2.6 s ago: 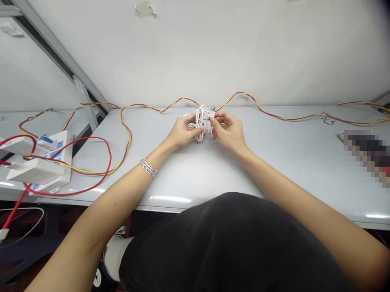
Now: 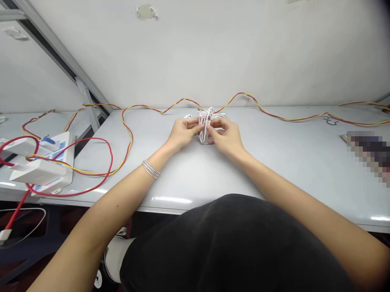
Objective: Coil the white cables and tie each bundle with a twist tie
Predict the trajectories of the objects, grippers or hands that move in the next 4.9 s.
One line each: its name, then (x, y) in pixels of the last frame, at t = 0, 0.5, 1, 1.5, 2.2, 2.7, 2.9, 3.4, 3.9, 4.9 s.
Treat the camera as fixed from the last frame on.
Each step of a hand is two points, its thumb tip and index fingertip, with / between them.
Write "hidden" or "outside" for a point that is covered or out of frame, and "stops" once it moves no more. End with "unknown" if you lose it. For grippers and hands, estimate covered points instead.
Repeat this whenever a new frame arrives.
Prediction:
white cable: (205, 126) (205, 126) (203, 127) (207, 127) (210, 126) (211, 126) (212, 126) (201, 115) (198, 114) (203, 119)
left hand: (210, 125)/(207, 123) (214, 129)/(213, 127) (207, 127)/(202, 135) (213, 134)/(205, 138) (207, 132)/(209, 137) (209, 133)/(214, 136) (210, 133)/(214, 134) (201, 119)/(200, 125) (199, 119)/(192, 126) (207, 125)/(205, 127)
right hand: (202, 125)/(208, 127) (204, 128)/(209, 129) (200, 126)/(207, 127) (205, 124)/(212, 127) (203, 126)/(217, 119) (205, 121)/(213, 122) (208, 117)/(216, 122) (205, 121)/(210, 121) (200, 134)/(198, 136) (199, 125)/(202, 131)

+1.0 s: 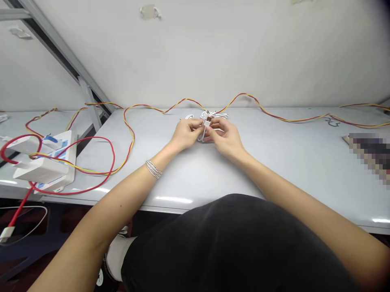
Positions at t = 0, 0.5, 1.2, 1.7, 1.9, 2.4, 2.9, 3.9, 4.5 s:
white cable: (205, 127) (208, 127) (211, 126) (212, 126) (214, 126) (203, 115) (199, 114) (205, 119) (204, 119)
black twist tie: hidden hidden hidden hidden hidden hidden (200, 134) (203, 129) (203, 127)
left hand: (208, 127)/(203, 135) (215, 134)/(207, 138) (208, 132)/(211, 137) (211, 133)/(215, 136) (211, 133)/(215, 134) (202, 119)/(202, 125) (201, 120)/(194, 126) (209, 125)/(207, 127) (213, 123)/(205, 125)
right hand: (202, 126)/(209, 127) (207, 124)/(214, 127) (205, 126)/(219, 120) (206, 121)/(214, 122) (209, 117)/(218, 122) (207, 121)/(212, 121) (202, 134)/(199, 136) (201, 125)/(204, 131) (205, 129)/(202, 130)

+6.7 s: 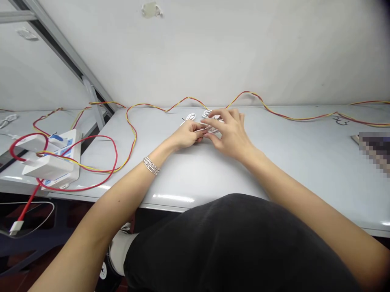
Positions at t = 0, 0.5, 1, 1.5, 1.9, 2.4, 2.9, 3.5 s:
white cable: (208, 128) (203, 135) (202, 134) (202, 128) (204, 126) (204, 124) (206, 125) (207, 126)
left hand: (214, 131)/(205, 140) (207, 133)/(208, 138) (209, 132)/(212, 132) (208, 130)/(209, 128) (206, 129)/(208, 128) (205, 123)/(205, 124) (214, 129)/(211, 124) (213, 135)/(208, 123)
right hand: (208, 131)/(203, 125) (208, 130)/(205, 133) (208, 129)/(203, 132) (210, 129)/(202, 130) (210, 127)/(206, 130) (210, 125)/(205, 125) (209, 127)/(210, 131) (208, 128)/(214, 131)

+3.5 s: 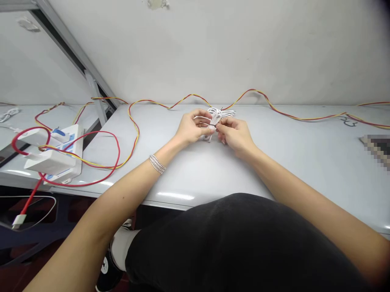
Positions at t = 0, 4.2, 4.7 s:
left hand: (217, 133)/(212, 121) (208, 130)/(210, 118) (207, 130)/(210, 117)

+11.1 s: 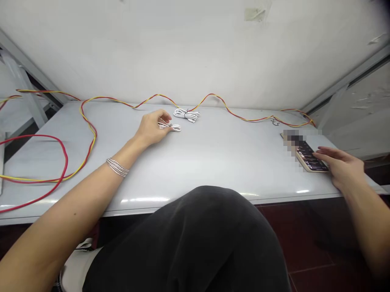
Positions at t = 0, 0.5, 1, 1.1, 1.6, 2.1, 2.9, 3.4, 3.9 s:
white cable: (169, 127) (165, 123) stops
black twist tie: (171, 127) (166, 123) stops
left hand: (174, 129)/(170, 121) (167, 125)/(159, 121) (167, 124)/(159, 121) (166, 122)/(159, 119) (167, 122)/(161, 120) (167, 124)/(162, 123) (168, 123)/(162, 124) (162, 127)/(164, 122) (162, 125)/(162, 120)

